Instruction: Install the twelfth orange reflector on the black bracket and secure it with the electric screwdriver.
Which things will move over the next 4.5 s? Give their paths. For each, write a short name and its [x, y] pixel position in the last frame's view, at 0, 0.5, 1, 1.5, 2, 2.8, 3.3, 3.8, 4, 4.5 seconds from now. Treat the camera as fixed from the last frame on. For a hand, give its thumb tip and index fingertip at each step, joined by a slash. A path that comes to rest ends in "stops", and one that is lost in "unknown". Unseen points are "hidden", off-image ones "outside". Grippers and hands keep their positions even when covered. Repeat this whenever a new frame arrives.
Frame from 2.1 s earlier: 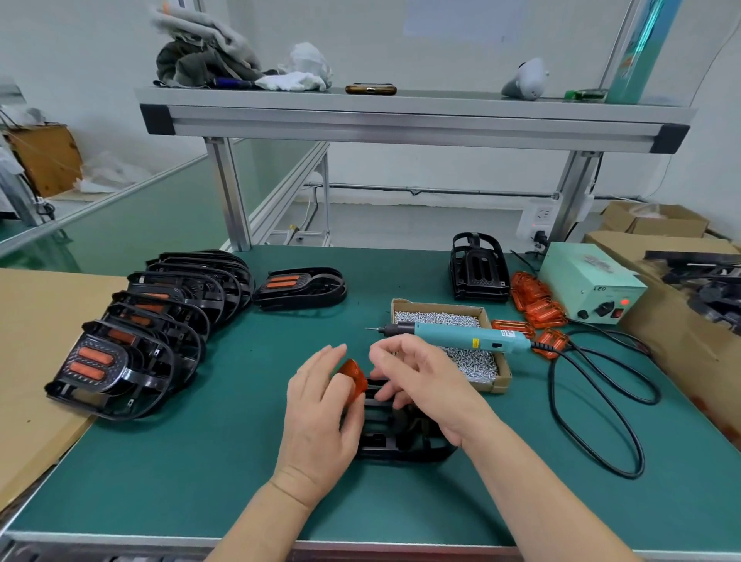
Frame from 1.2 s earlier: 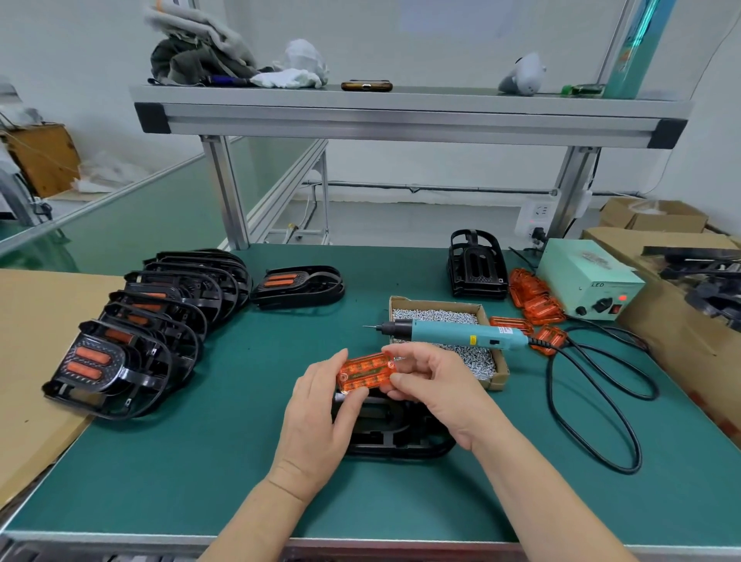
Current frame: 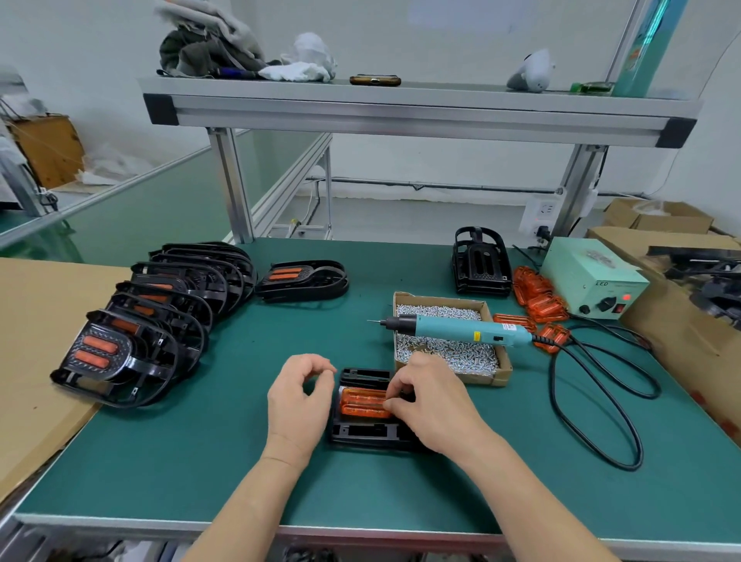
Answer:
orange reflector: [366, 403] [373, 406] [379, 406] [399, 410] stops
teal electric screwdriver: [456, 330] [456, 330] [457, 330] [461, 323] [492, 324] [491, 328] [483, 332] [469, 338] stops
left hand: [325, 375]/[334, 374] [356, 400]/[354, 406] [355, 399]/[354, 403] [374, 405]/[377, 408] [432, 343]/[440, 328] [423, 336]/[437, 337] [419, 366]/[420, 364] [408, 404]/[405, 393] [397, 402]/[394, 396] [373, 403]/[382, 404]
right hand: [380, 395]/[385, 396] [382, 396]/[387, 396] [456, 318]/[453, 327] [470, 296]/[457, 309] [503, 286]/[477, 298] [486, 289]/[477, 302] [476, 295]/[472, 306] [460, 302]/[464, 309] [460, 302]/[465, 309] [452, 306]/[456, 315]

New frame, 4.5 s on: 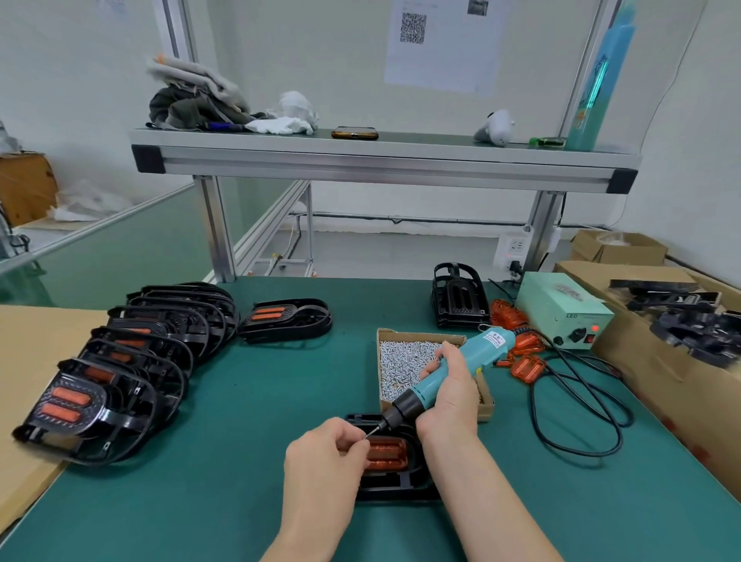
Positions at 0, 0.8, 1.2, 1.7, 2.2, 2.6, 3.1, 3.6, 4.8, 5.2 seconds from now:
teal electric screwdriver: [448, 375] [453, 373] [457, 372] [459, 373] [459, 378] [487, 362] [479, 344] [465, 347] [460, 346] [496, 360]
left hand: [359, 446]/[368, 447] [365, 441]/[375, 440] [368, 443]/[373, 442] [366, 446]/[368, 447] [371, 431]/[375, 438] [372, 450]/[379, 424] [372, 452]/[384, 444] [373, 450]/[382, 444] [367, 448]/[378, 418] [368, 447]/[377, 418]
right hand: [434, 343]/[438, 352] [439, 341]/[445, 349] [440, 341]/[447, 352] [445, 344]/[450, 349] [446, 350]/[454, 355] [471, 334]/[476, 343] [450, 328]/[460, 340] [433, 329]/[441, 338] [422, 333]/[428, 340] [502, 327]/[489, 339]

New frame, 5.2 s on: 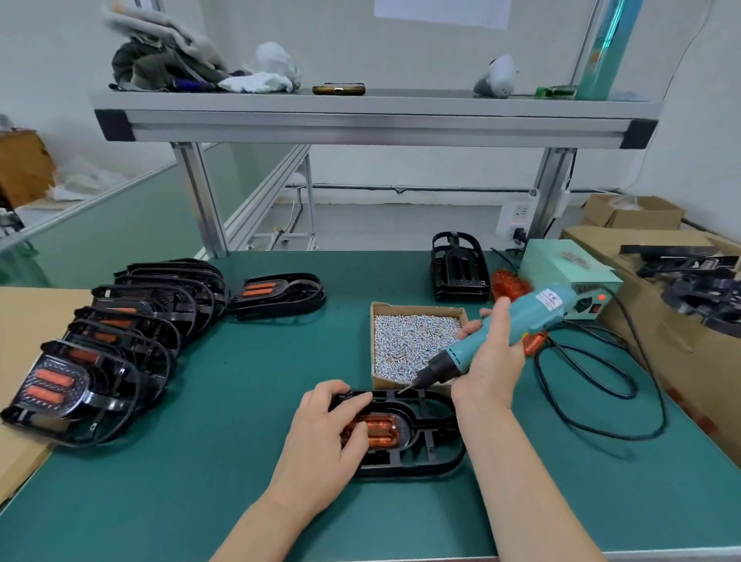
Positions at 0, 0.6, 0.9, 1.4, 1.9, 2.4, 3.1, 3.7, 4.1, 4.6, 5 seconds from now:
teal electric screwdriver: [492, 334] [466, 328] [461, 333] stops
left hand: [359, 423]/[369, 394] [372, 373]/[374, 356] [388, 338]/[401, 326] [383, 353]/[396, 358] [387, 347]/[399, 345] [382, 379]/[391, 374] [380, 377]/[383, 369] [381, 380]/[384, 371] [376, 377]/[383, 371] [377, 380]/[386, 373] [369, 383]/[388, 357]
right hand: [499, 299]/[486, 312] [480, 313]/[463, 308] [473, 316]/[458, 315] [468, 317]/[458, 315] [469, 315]/[456, 315] [470, 312]/[457, 312] [464, 315]/[455, 315] [463, 316]/[457, 315] [462, 315]/[456, 314] [461, 314]/[457, 315] [461, 312]/[458, 309]

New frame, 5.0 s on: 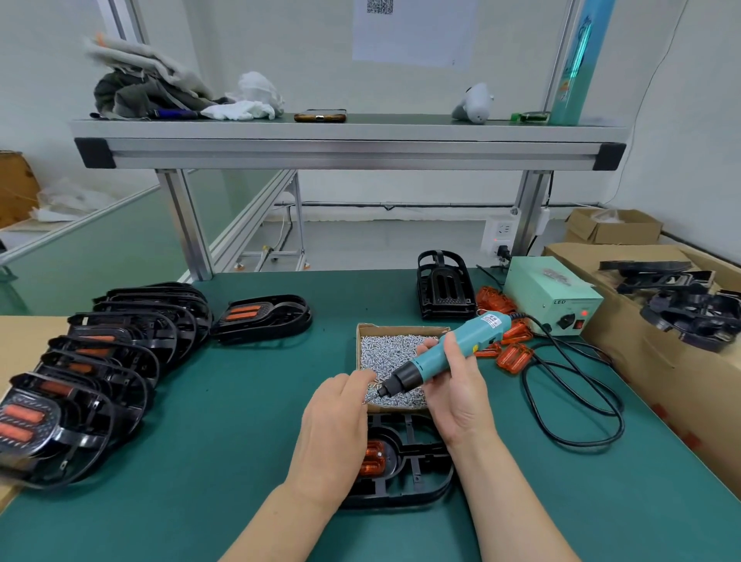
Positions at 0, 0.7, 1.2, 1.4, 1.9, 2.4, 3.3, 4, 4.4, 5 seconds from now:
black plastic bracket: [389, 461] [389, 461] [389, 461] [389, 461] [389, 461] [380, 460] [370, 466] stops
teal electric screwdriver: [445, 353] [445, 353] [447, 352] [447, 352] [445, 353] [444, 347] [378, 336] [364, 337] [358, 338] [367, 338]
left hand: [353, 409]/[373, 382] [363, 408]/[372, 379] [368, 397]/[368, 411] [370, 399]/[368, 412] [370, 415]/[365, 411] [361, 510]/[325, 390] [359, 505]/[314, 385] stops
right hand: [445, 333]/[442, 329] [449, 331]/[443, 330] [450, 331]/[443, 330] [450, 331]/[444, 329] [448, 330]/[442, 329] [439, 323]/[436, 325] [350, 318]/[359, 328] [331, 328]/[344, 338] [323, 332]/[335, 341] [335, 329]/[348, 342]

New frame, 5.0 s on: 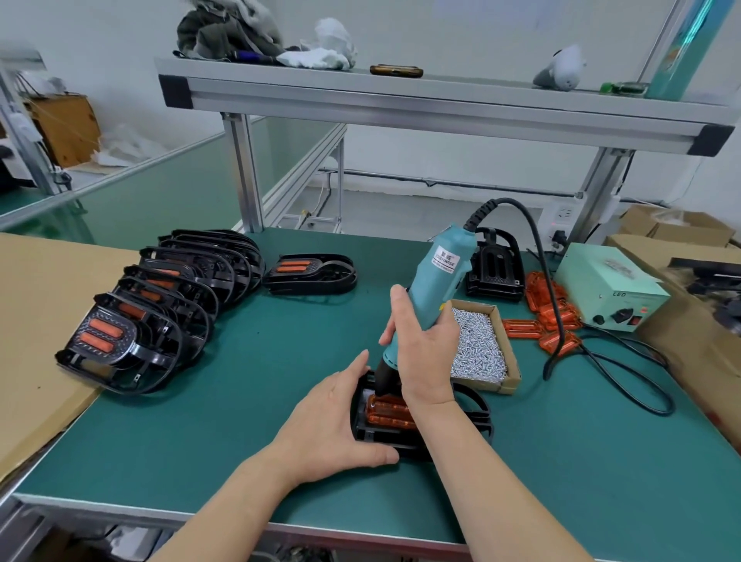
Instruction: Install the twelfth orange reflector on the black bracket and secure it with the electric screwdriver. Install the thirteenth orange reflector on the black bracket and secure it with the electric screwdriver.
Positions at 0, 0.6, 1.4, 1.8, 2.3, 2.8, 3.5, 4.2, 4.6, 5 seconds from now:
orange reflector: [391, 411] [391, 411] [391, 411] [380, 400] [349, 376] [356, 323] [290, 270] [290, 282] stops
black plastic bracket: [410, 421] [416, 420] [419, 417] [410, 405] [376, 363] [382, 322] [311, 273] [309, 285] stops
teal electric screwdriver: [427, 299] [473, 289] [465, 328] stops
left hand: [398, 453]/[364, 343] [398, 454]/[366, 344] [398, 456]/[367, 347] [384, 424]/[364, 353] [346, 354]/[342, 353] [335, 343]/[339, 351] [293, 300]/[300, 307] [291, 298]/[305, 323] [304, 314]/[314, 337] [333, 344]/[337, 352]
right hand: [395, 287]/[403, 302] [465, 256]/[463, 273] [468, 318]/[477, 317] [483, 337]/[479, 335] [435, 371]/[425, 335] [427, 351]/[417, 347] [361, 377]/[349, 374] [361, 372]/[351, 374] [364, 372]/[353, 371] [383, 352]/[369, 347]

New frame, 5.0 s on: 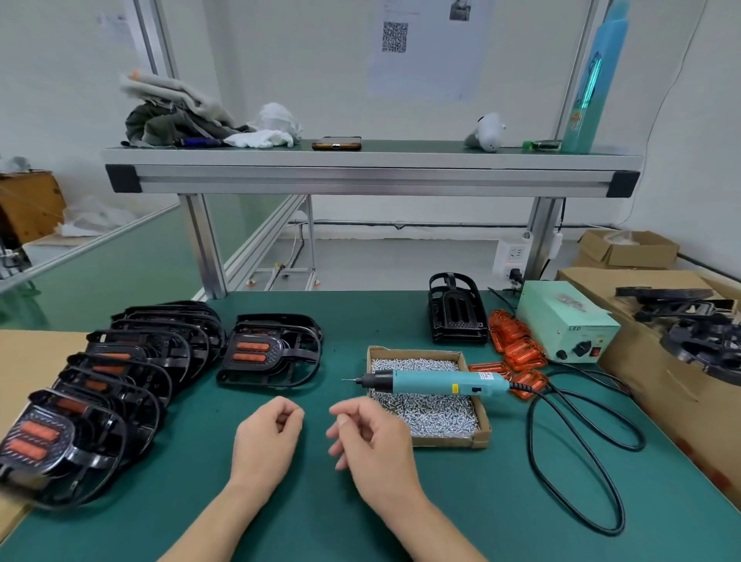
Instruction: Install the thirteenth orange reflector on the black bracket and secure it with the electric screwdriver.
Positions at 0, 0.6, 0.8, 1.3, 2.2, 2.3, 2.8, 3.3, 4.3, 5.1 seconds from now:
black plastic bracket: [457, 305] [457, 305] [452, 302] [452, 303] [432, 284] [420, 295] [383, 354] [366, 375] [406, 440] [388, 481]
left hand: [298, 414]/[302, 424] [297, 413]/[300, 425] [298, 413]/[301, 426] [298, 414]/[300, 426] [304, 407]/[304, 420] [305, 403]/[304, 418] [306, 404]/[304, 428] [338, 443]/[334, 419] [328, 460]/[332, 449] [332, 449]/[336, 436]
right hand: [346, 421]/[330, 417] [440, 315]/[432, 312] [456, 324]/[455, 310] [471, 331]/[467, 320] [430, 332]/[435, 321] [417, 350]/[421, 338] [382, 418]/[384, 404] [380, 436]/[379, 420] [479, 398]/[436, 399] [427, 435]/[410, 418]

